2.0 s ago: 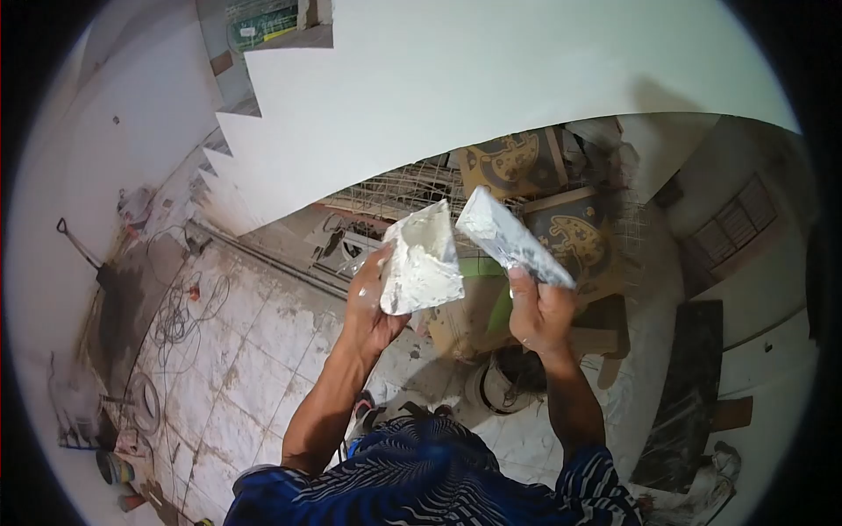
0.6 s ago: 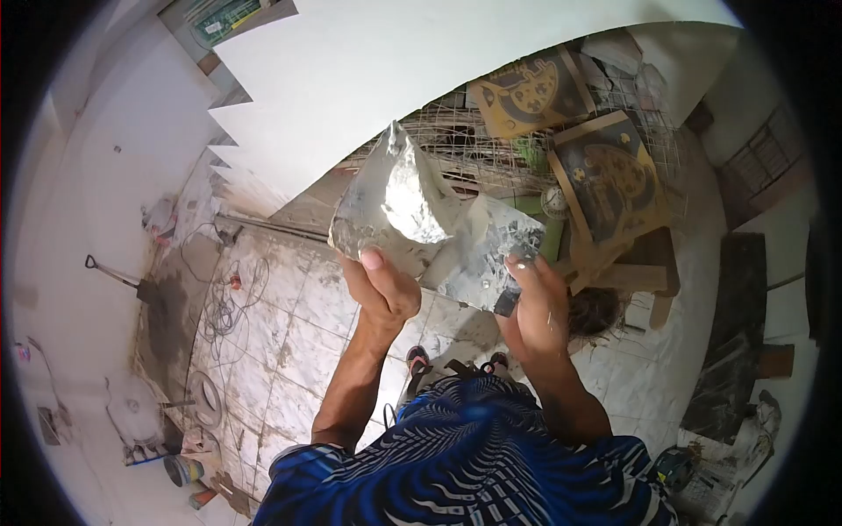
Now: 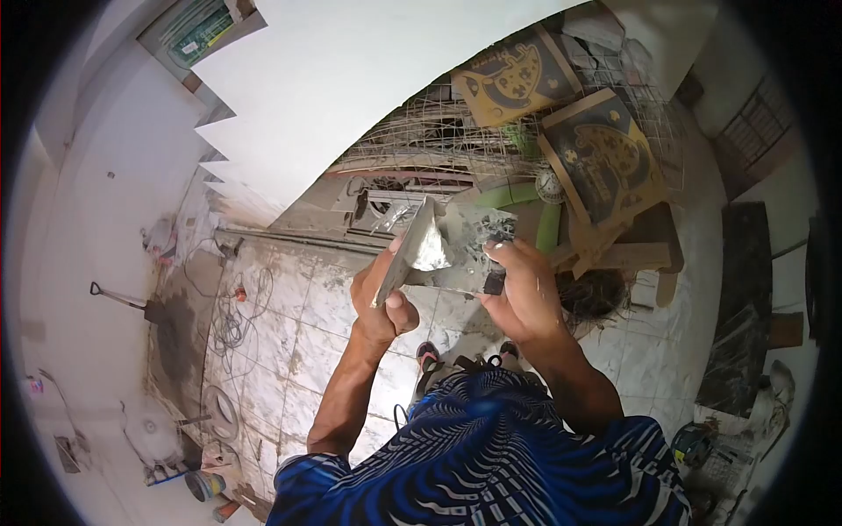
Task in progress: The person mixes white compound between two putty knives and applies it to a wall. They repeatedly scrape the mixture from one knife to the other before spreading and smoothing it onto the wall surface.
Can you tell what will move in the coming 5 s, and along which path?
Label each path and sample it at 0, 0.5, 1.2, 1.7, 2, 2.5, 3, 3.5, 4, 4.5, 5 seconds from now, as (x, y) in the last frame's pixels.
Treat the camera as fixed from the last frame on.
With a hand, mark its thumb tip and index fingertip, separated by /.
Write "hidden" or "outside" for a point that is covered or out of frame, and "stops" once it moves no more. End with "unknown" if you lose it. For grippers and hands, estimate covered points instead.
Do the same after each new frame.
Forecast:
metal putty knife: (407, 250) (409, 274) (401, 279) (405, 270) (403, 274) (409, 291) (413, 276) (415, 267) (405, 255) (411, 257) (400, 261)
metal putty knife: (467, 250) (461, 259) (464, 264) (457, 266) (461, 257) (483, 208) (447, 268) (454, 281) (513, 224) (503, 241) (513, 245)
left hand: (397, 287)/(391, 229) (406, 298)/(408, 269) (404, 301)/(405, 261) (397, 298)/(409, 253) (391, 299)/(401, 257) (381, 282)/(400, 259) (375, 261)/(398, 244) (380, 253)/(390, 231) (359, 248)/(374, 227) (371, 246)/(397, 233) (358, 245)/(386, 233)
right hand: (471, 295)/(479, 249) (481, 287)/(482, 264) (487, 268)/(476, 252) (489, 268)/(464, 243) (481, 284)/(482, 258) (503, 232)/(497, 203) (459, 305)/(425, 262) (477, 304)/(448, 271) (524, 258)/(514, 231) (502, 273)/(488, 232) (524, 260)/(513, 239)

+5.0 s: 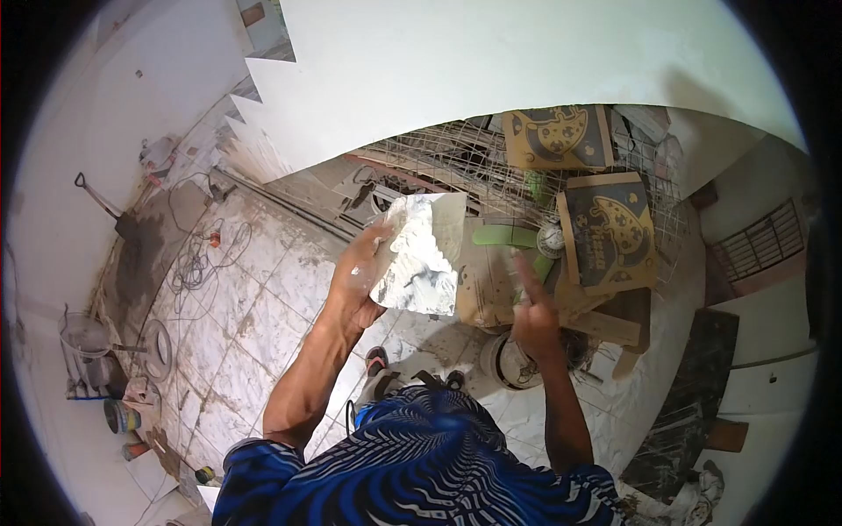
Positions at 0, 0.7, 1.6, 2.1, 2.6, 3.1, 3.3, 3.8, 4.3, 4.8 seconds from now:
metal putty knife: (420, 254) (420, 258) (416, 255) (428, 254) (428, 268) (433, 240) (430, 244) (399, 253) stops
metal putty knife: (518, 276) (509, 300) (510, 293) (510, 305) (464, 308) (568, 251) (726, 240) (730, 125) (700, 85) (739, 154)
left hand: (387, 225)/(414, 223) (389, 233)/(413, 226) (386, 234)/(411, 226) (398, 227)/(423, 226) (412, 232)/(438, 231) (415, 205)/(442, 201) (418, 213)/(436, 210) (407, 225)/(420, 237) (408, 222)/(425, 236) (413, 228)/(427, 241)
right hand: (524, 292)/(520, 270) (512, 325)/(516, 301) (514, 315)/(510, 311) (527, 331)/(510, 306) (478, 338)/(458, 314) (578, 303)/(585, 273) (700, 260)/(702, 252) (706, 144)/(721, 152) (670, 122)/(706, 90) (700, 164)/(736, 164)

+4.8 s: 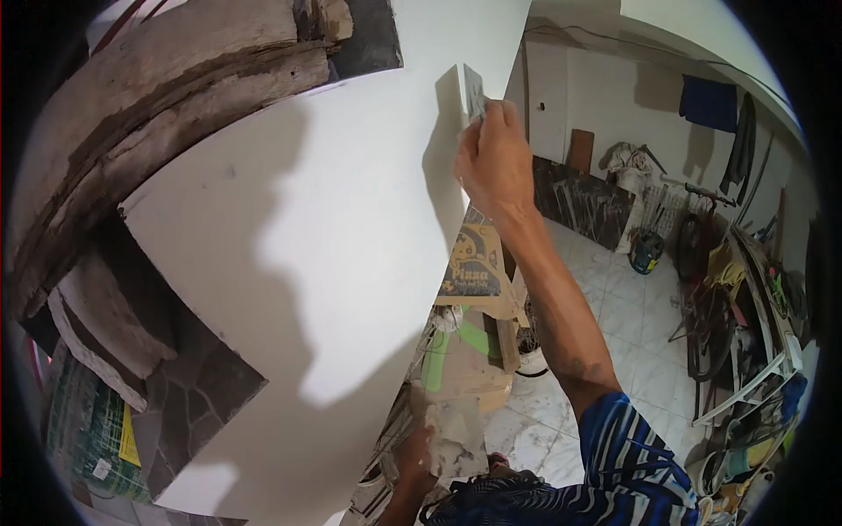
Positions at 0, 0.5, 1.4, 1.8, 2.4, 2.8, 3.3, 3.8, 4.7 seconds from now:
metal putty knife: (455, 439) (454, 436) (454, 431) (454, 432) (456, 430) (463, 432) (460, 432) (459, 433) (528, 369)
metal putty knife: (472, 97) (450, 152) (461, 79) (411, 179) (412, 175) (473, 78) (447, 130) (403, 176) (559, 108)
left hand: (430, 427)/(441, 416) (431, 420)/(445, 408) (431, 417)/(445, 406) (433, 416)/(446, 406) (435, 418)/(448, 407) (450, 426)/(453, 407) (439, 419)/(449, 406) (438, 420)/(448, 409) (518, 374)/(507, 366)
right hand: (470, 137)/(477, 104) (470, 181)/(466, 134) (471, 119)/(471, 84) (447, 208)/(429, 156) (434, 215)/(420, 161) (474, 115)/(481, 83) (461, 171)/(459, 118) (431, 209)/(410, 163) (557, 121)/(558, 95)

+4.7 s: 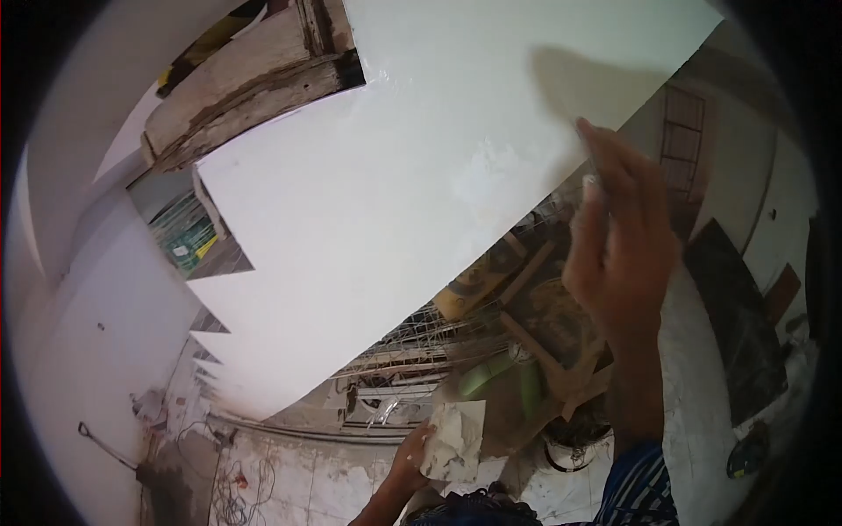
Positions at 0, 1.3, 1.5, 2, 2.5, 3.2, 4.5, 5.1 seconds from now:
metal putty knife: (454, 441) (416, 459) (422, 456) stops
metal putty knife: (591, 164) (403, 99) (444, 27) (384, 233) (443, 68) (580, 56) (403, 212) (465, 22)
left hand: (436, 432)/(448, 420) (393, 447)/(410, 434) (399, 443)/(415, 431) (398, 439)/(413, 426) stops
right hand: (588, 190)/(586, 136) (446, 141)/(427, 95) (475, 71)/(465, 30) (415, 251)/(389, 213) (475, 103)/(460, 59) (601, 107)/(593, 55) (421, 239)/(408, 204) (500, 68)/(492, 16)

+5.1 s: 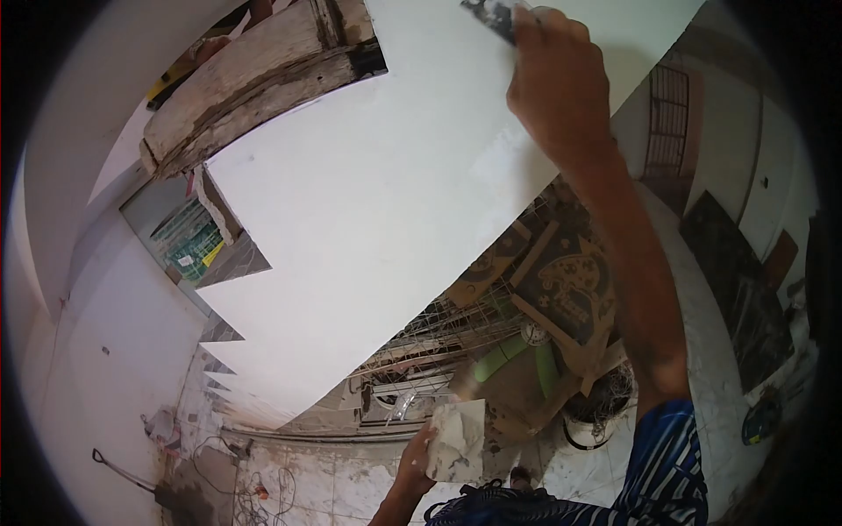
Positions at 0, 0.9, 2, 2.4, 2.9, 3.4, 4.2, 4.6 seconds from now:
metal putty knife: (457, 441) (457, 439) (463, 439) (464, 439) (467, 432) (463, 429) (468, 429) (479, 443)
metal putty knife: (497, 16) (598, 48) (508, 82) (466, 242) (528, 122) (494, 246) (565, 146) (643, 70)
left hand: (434, 430)/(444, 415) (434, 426)/(448, 414) (440, 427)/(453, 414) (443, 427)/(452, 410) (447, 421)/(456, 407) (443, 417)/(454, 406) (448, 416)/(461, 405) (459, 429)/(472, 420)
right hand: (528, 59)/(524, 12) (611, 95)/(608, 50) (530, 120)/(529, 81) (490, 264)/(472, 231) (564, 138)/(538, 105) (513, 267)/(501, 238) (577, 171)/(570, 139) (654, 115)/(654, 71)

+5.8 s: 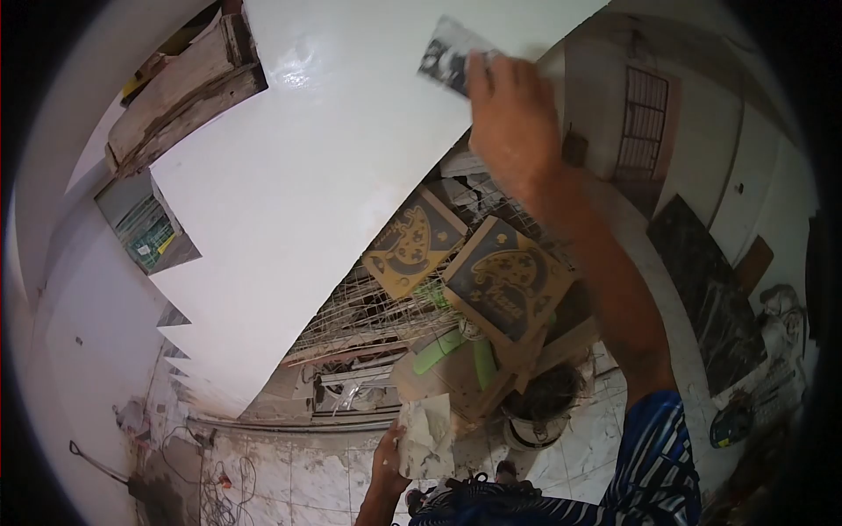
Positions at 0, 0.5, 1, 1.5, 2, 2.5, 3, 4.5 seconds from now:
metal putty knife: (458, 60) (437, 163) (488, 163) (491, 90) (456, 169) (508, 153) (495, 113) (496, 108)
right hand: (485, 103)/(483, 62) (473, 188)/(444, 156) (514, 175)/(488, 156) (512, 124)/(504, 84) (480, 202)/(462, 163) (512, 171)/(503, 141) (511, 142)/(507, 104) (514, 122)/(493, 104)

